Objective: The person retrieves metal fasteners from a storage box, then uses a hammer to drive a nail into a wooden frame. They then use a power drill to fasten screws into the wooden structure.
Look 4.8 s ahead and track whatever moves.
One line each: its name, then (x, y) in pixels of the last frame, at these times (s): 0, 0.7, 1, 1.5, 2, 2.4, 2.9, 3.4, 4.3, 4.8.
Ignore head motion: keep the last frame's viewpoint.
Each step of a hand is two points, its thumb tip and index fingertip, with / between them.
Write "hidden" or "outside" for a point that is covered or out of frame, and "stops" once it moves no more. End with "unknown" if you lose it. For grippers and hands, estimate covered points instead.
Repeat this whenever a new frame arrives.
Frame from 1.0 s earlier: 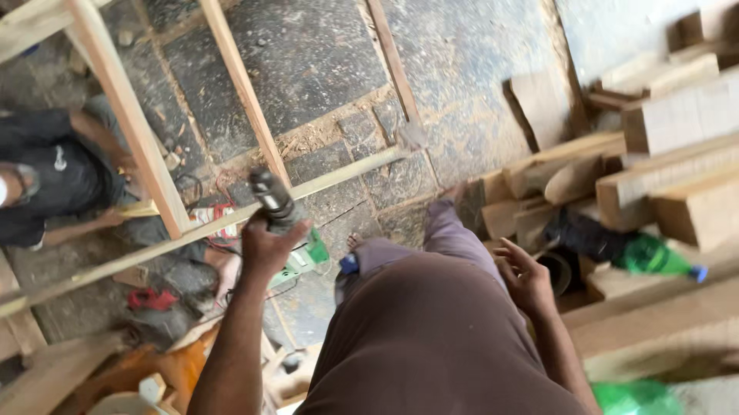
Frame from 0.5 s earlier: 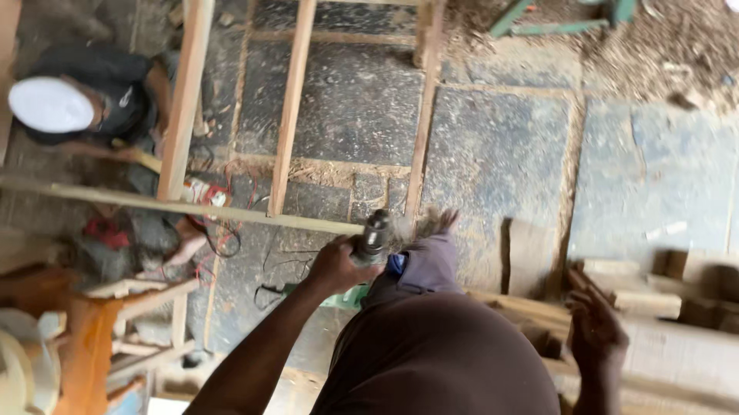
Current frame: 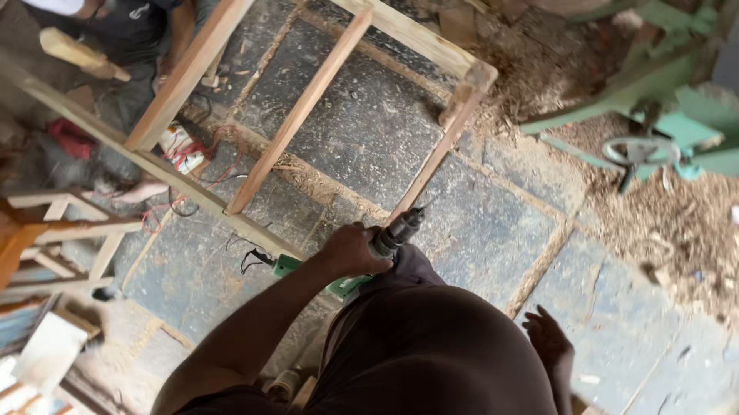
green power drill: (372, 254) (448, 150) (442, 169) (426, 166) (439, 109) (410, 44) (416, 19) outside outside outside
left hand: (388, 267)/(380, 234) (457, 151)/(415, 139) (430, 172)/(401, 172) (413, 195)/(393, 184) (441, 126)/(411, 154) (406, 10)/(378, 48) outside/(397, 37) outside outside (416, 9)/(441, 19)
right hand: (530, 323)/(537, 307) (594, 120)/(585, 102) (550, 74)/(532, 70) (505, 37)/(482, 34) (439, 47)/(413, 64) (406, 18)/(413, 43) outside/(406, 19) outside outside outside

